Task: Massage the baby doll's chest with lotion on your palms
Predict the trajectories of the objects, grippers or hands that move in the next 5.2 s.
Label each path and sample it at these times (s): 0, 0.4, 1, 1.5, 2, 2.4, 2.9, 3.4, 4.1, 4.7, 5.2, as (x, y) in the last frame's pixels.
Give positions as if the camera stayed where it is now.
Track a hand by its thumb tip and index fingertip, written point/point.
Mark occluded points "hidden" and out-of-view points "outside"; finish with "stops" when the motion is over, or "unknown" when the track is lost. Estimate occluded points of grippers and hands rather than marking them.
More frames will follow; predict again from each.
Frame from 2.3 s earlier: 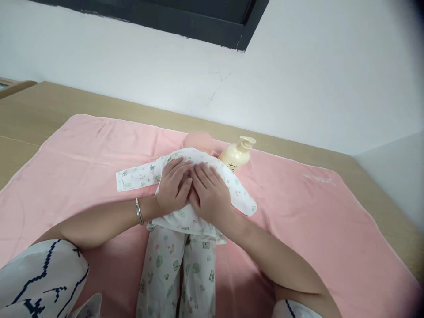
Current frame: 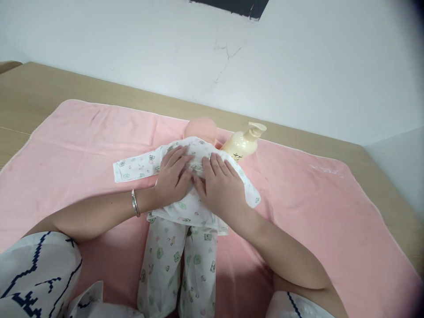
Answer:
left hand: (189, 168)/(194, 158) (192, 172)/(198, 161) (189, 172)/(199, 158) (190, 168)/(196, 149) (189, 170)/(195, 154) (190, 168)/(196, 152) (191, 168)/(197, 152) (189, 170)/(194, 154) (189, 174)/(197, 159) (191, 175)/(197, 169) (191, 173)/(195, 168)
right hand: (195, 176)/(203, 159) (195, 177)/(201, 159) (194, 177)/(199, 158) (195, 173)/(202, 148) (194, 179)/(204, 156) (191, 177)/(197, 152) (192, 176)/(199, 149) (198, 171)/(196, 153) (197, 173)/(198, 153) (198, 176)/(198, 161) (194, 181)/(197, 162)

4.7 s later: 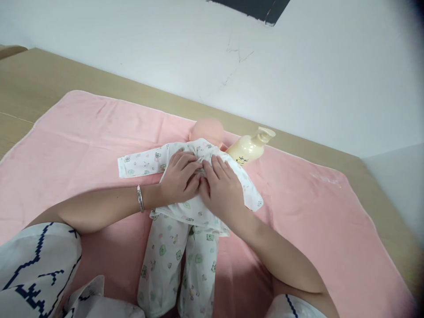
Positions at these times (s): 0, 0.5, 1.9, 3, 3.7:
left hand: (198, 175)/(204, 169) (198, 173)/(201, 168) (198, 168)/(200, 151) (216, 142)/(227, 137) (223, 111)/(242, 125)
right hand: (204, 177)/(204, 161) (200, 181)/(203, 162) (206, 169)/(207, 147) (252, 149)/(278, 116) (242, 148)/(255, 123)

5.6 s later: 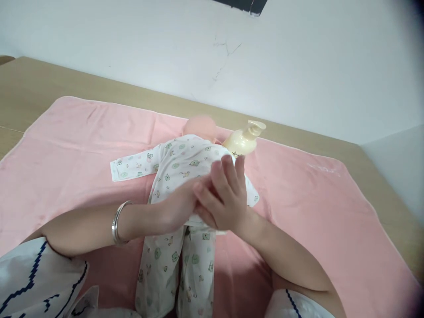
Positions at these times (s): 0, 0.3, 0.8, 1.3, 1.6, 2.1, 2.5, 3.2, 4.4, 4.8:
left hand: (212, 178)/(231, 165) (190, 161)/(202, 150) (186, 166)/(194, 150) (186, 169)/(192, 156) (185, 168)/(191, 154) (191, 173)/(194, 151) (189, 176)/(197, 160) (193, 173)/(193, 152) (191, 176)/(199, 158) (195, 175)/(191, 150)
right hand: (192, 190)/(186, 172) (192, 174)/(190, 148) (193, 177)/(184, 164) (198, 169)/(196, 151) (194, 178)/(189, 159) (197, 173)/(201, 152) (196, 177)/(201, 158) (198, 171)/(198, 154) (194, 176)/(198, 155) (195, 176)/(201, 152)

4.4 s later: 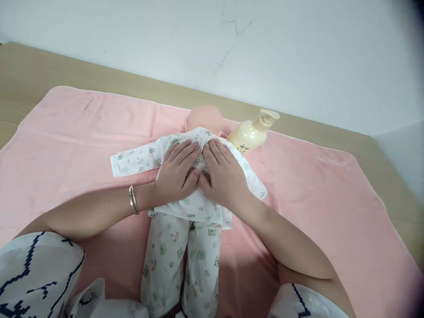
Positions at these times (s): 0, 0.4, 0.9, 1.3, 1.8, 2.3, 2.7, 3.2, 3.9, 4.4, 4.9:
left hand: (196, 171)/(204, 152) (200, 170)/(196, 143) (198, 171)/(201, 157) (193, 165)/(199, 147) (191, 170)/(200, 156) (193, 171)/(201, 158) (193, 172)/(204, 159) (191, 170)/(200, 152) (193, 170)/(198, 150) (192, 174)/(204, 159) (194, 172)/(203, 160)
right hand: (199, 171)/(202, 148) (200, 170)/(206, 145) (199, 175)/(202, 153) (198, 169)/(200, 146) (199, 169)/(200, 151) (199, 175)/(203, 154) (199, 172)/(204, 150) (199, 168)/(206, 146) (200, 169)/(207, 147) (198, 180)/(203, 155) (201, 171)/(202, 148)

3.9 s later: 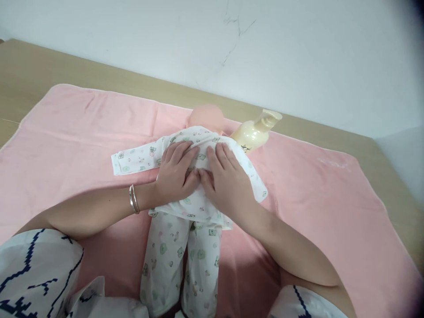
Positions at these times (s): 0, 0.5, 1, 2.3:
left hand: (195, 169)/(200, 149) (193, 174)/(205, 158) (195, 172)/(205, 159) (198, 174)/(206, 163)
right hand: (202, 168)/(208, 147) (199, 179)/(205, 154) (202, 170)/(203, 148) (197, 182)/(203, 156)

